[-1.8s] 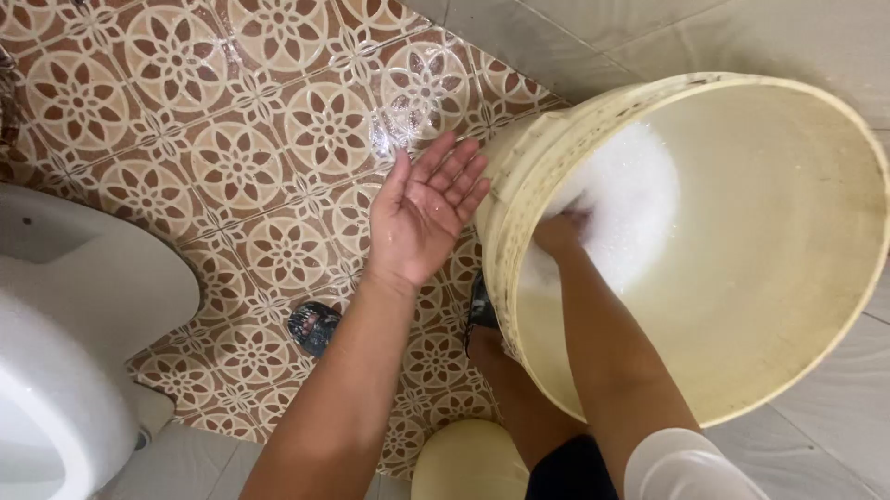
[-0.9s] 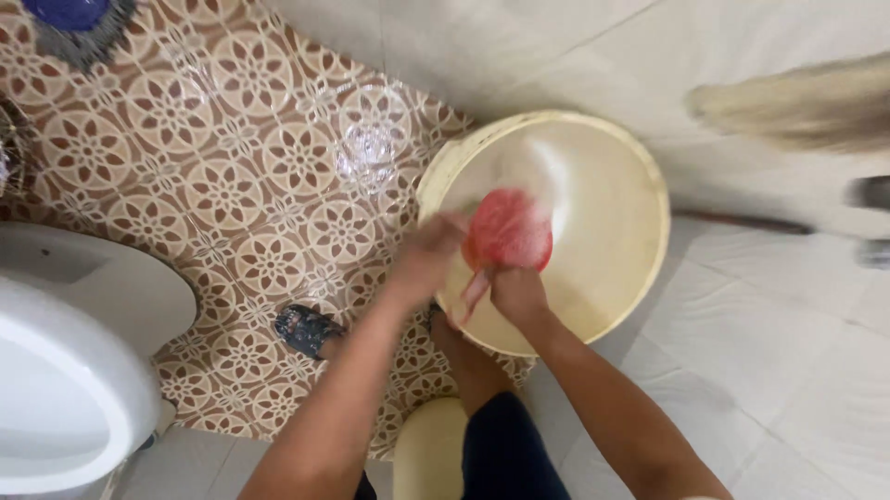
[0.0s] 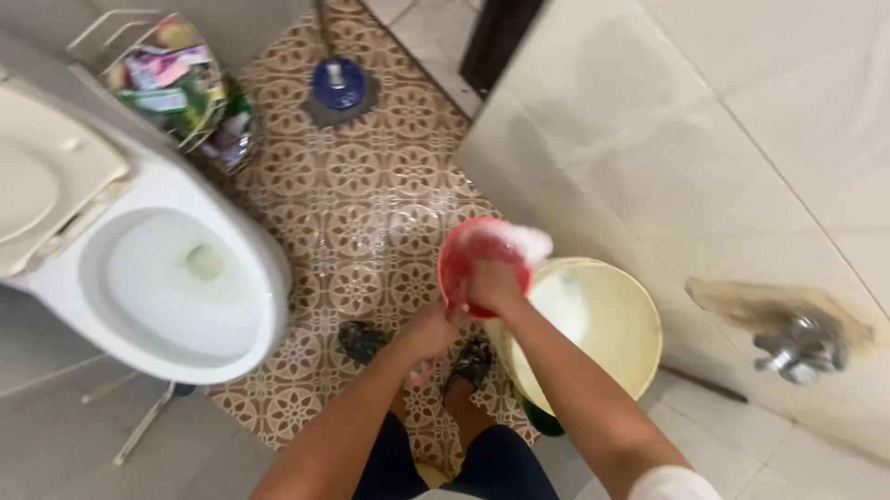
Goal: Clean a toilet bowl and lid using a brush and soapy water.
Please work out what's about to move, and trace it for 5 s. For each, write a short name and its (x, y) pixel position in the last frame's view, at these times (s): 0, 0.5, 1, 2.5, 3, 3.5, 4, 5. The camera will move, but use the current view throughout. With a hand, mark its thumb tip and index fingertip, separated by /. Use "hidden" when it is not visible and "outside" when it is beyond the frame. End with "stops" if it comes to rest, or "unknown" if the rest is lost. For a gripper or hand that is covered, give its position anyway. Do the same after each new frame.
red plastic water dipper: (483, 269) (325, 221) (215, 203) (167, 164) (169, 238) (176, 297) (201, 286) (203, 245)
left hand: (466, 309)/(447, 340) (319, 267)/(321, 290) (234, 248)/(254, 271) (193, 187)/(225, 207) (213, 237)/(242, 243) (203, 302)/(239, 304) (223, 298)/(236, 307) (236, 237)/(253, 243)
right hand: (467, 280)/(479, 281) (329, 246)/(329, 240) (247, 244)/(236, 227) (195, 139)/(167, 140) (165, 180)/(164, 181) (158, 246)/(172, 251) (228, 245)/(210, 247) (184, 11)/(188, 5)

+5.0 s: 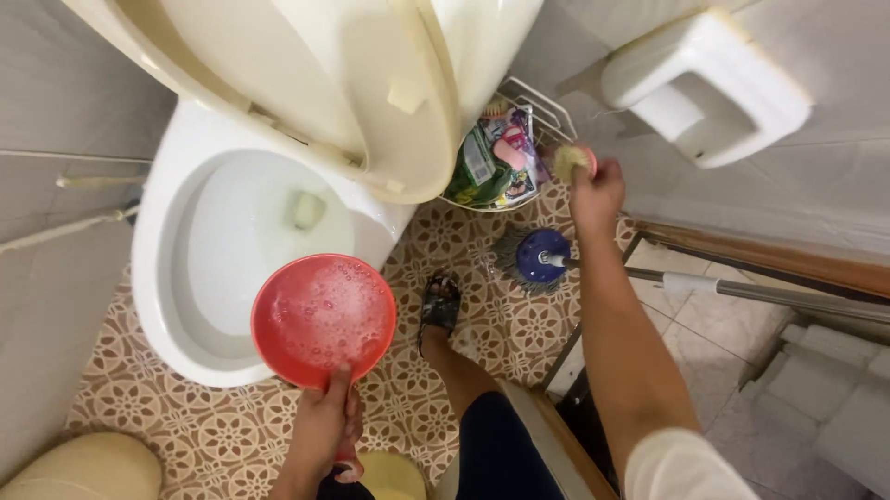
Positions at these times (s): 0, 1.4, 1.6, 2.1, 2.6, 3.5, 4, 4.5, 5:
red plastic water dipper: (324, 324) (119, 388) (140, 384) (194, 374) (258, 323) (289, 291) (268, 306) (272, 317) (266, 330)
pink long-handled scrub brush: (574, 165) (458, 266) (456, 259) (504, 406) (421, 298) (396, 271) (376, 310) (366, 323) (382, 310)
left hand: (347, 364)/(346, 404) (160, 438)/(166, 482) (179, 437)/(183, 480) (223, 426)/(222, 474) (266, 380)/(269, 412) (297, 340)/(299, 364) (275, 358)/(275, 386) (268, 371)/(263, 387) (268, 390)/(261, 413)
right hand: (582, 168)/(589, 170) (422, 87)/(427, 31) (459, 96)/(487, 35) (512, 347)/(502, 341) (421, 297)/(423, 292) (410, 279)/(414, 249) (392, 337)/(393, 299) (374, 360)/(375, 315) (388, 335)/(388, 318)

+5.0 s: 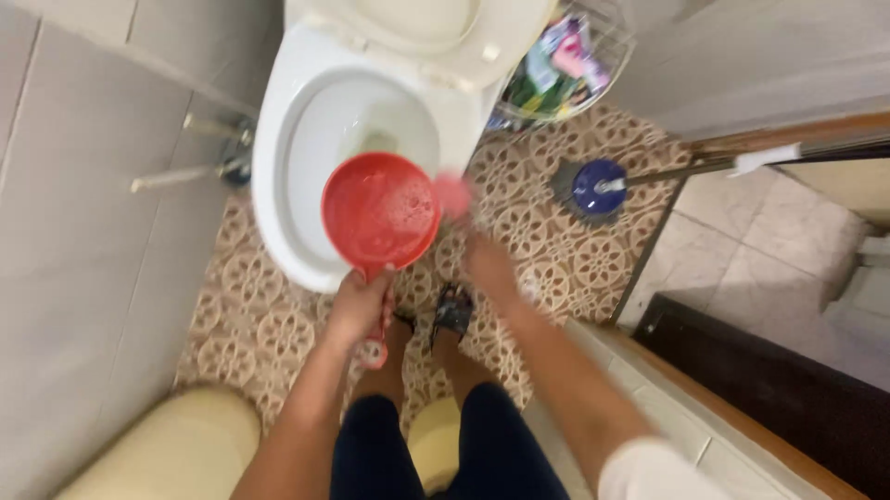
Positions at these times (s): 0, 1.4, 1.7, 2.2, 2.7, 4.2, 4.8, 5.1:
red plastic water dipper: (381, 212) (178, 306) (177, 304) (179, 270) (182, 228) (368, 147) (310, 211) (264, 236)
pink long-handled scrub brush: (463, 222) (305, 292) (303, 189) (307, 176) (309, 161) (454, 208) (475, 190) (406, 293)
left hand: (388, 268)/(383, 290) (212, 347)/(220, 362) (205, 344)/(211, 378) (206, 320)/(208, 345) (212, 282)/(216, 305) (371, 198)/(370, 222) (315, 266)/(306, 296) (276, 291)/(262, 314)
right hand: (471, 246)/(469, 231) (322, 312)/(303, 273) (304, 203)/(300, 178) (319, 201)/(318, 162) (330, 183)/(347, 189) (456, 235)/(451, 200) (469, 217)/(477, 212) (421, 308)/(421, 273)

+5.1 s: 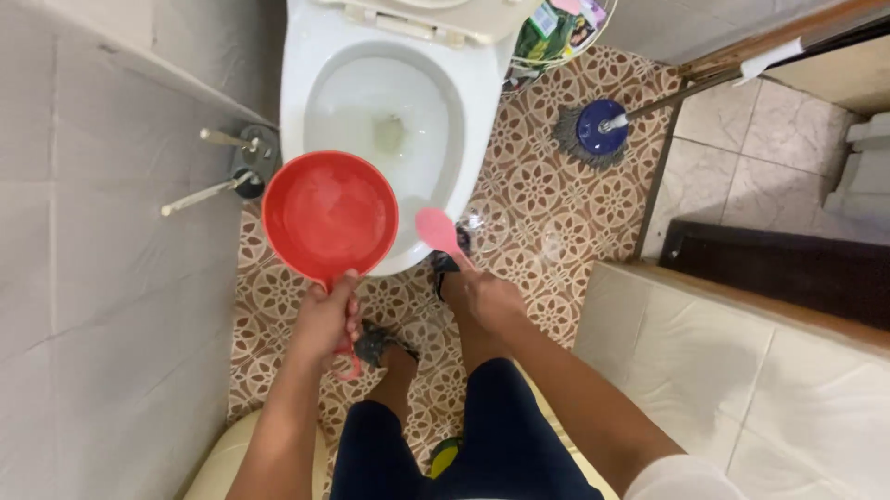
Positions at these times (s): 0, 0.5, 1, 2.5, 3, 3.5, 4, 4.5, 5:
red plastic water dipper: (330, 218) (292, 299) (255, 317) (247, 292) (244, 252) (273, 230) (313, 215) (385, 216) (426, 187)
pink long-handled scrub brush: (458, 256) (406, 291) (394, 276) (321, 138) (341, 125) (414, 66) (519, 90) (497, 145) (504, 151)
left hand: (353, 270)/(345, 295) (315, 344)/(308, 366) (286, 360)/(280, 385) (291, 327)/(309, 352) (289, 291)/(305, 321) (317, 273)/(322, 296) (347, 264)/(347, 293) (404, 274)/(402, 306) (436, 239)/(431, 260)
right hand: (476, 266)/(468, 233) (420, 315)/(407, 285) (404, 302)/(391, 269) (349, 122)/(360, 110) (362, 111)/(381, 106) (444, 81)/(408, 57) (533, 132)/(537, 126) (496, 175)/(497, 175) (494, 171)/(500, 152)

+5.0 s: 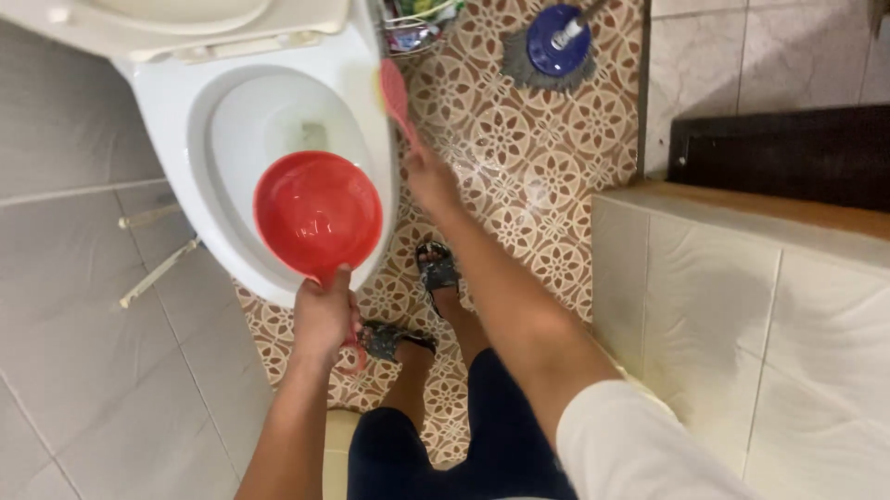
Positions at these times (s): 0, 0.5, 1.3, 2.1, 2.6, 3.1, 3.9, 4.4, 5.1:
red plastic water dipper: (317, 217) (321, 170) (317, 153) (317, 228) (246, 336) (163, 367) (183, 375) (160, 388) (180, 430)
pink long-handled scrub brush: (410, 132) (406, 129) (403, 164) (411, 225) (400, 283) (318, 318) (319, 329) (327, 312) (270, 282)
left hand: (347, 266)/(349, 289) (351, 219)/(356, 239) (350, 208)/(356, 233) (348, 275)/(348, 305) (282, 372)/(285, 388) (217, 401)/(222, 425) (229, 406)/(233, 427) (209, 416)/(214, 442) (230, 449)/(243, 470)
right hand: (405, 160)/(410, 132) (406, 152)/(408, 121) (415, 199)/(406, 152) (414, 251)/(416, 218) (419, 296)/(408, 275) (350, 330)/(314, 306) (341, 344)/(317, 318) (364, 316)/(313, 301) (300, 285)/(274, 273)

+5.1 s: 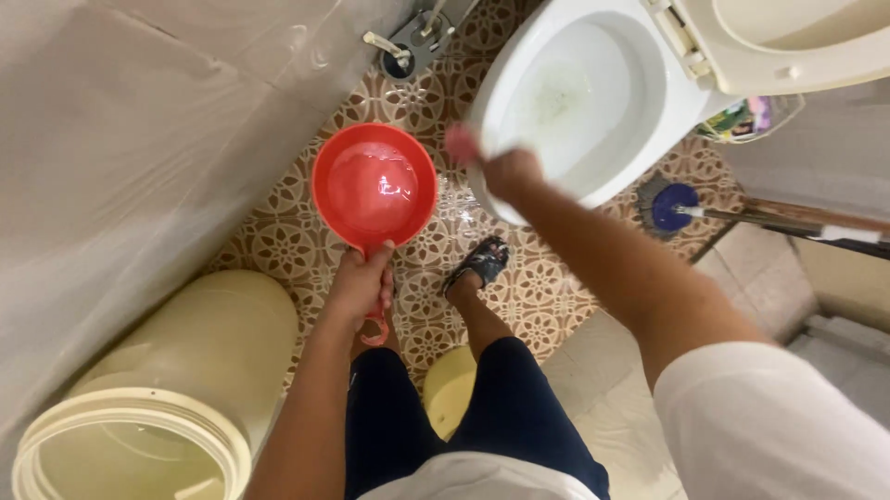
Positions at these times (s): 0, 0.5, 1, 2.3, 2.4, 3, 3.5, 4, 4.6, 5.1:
red plastic water dipper: (373, 187) (402, 174) (468, 161) (445, 160) (452, 160) (487, 162) (526, 161) (649, 137) (825, 191) outside
pink long-handled scrub brush: (478, 157) (478, 199) (595, 257) (532, 213) (566, 204) (599, 229) (633, 245) (724, 174) outside outside
left hand: (393, 244)/(389, 271) (406, 234)/(401, 252) (459, 225)/(447, 239) (445, 222)/(440, 245) (450, 220)/(441, 245) (479, 221)/(466, 250) (522, 223)/(509, 253) (629, 203)/(615, 224) (795, 127)/(759, 180) outside
right hand: (504, 183)/(484, 153) (497, 228)/(476, 188) (594, 267)/(577, 269) (546, 238)/(553, 233) (551, 235)/(549, 218) (653, 265)/(620, 224) (635, 284)/(637, 259) (681, 199)/(662, 220) (787, 237)/(766, 231) outside

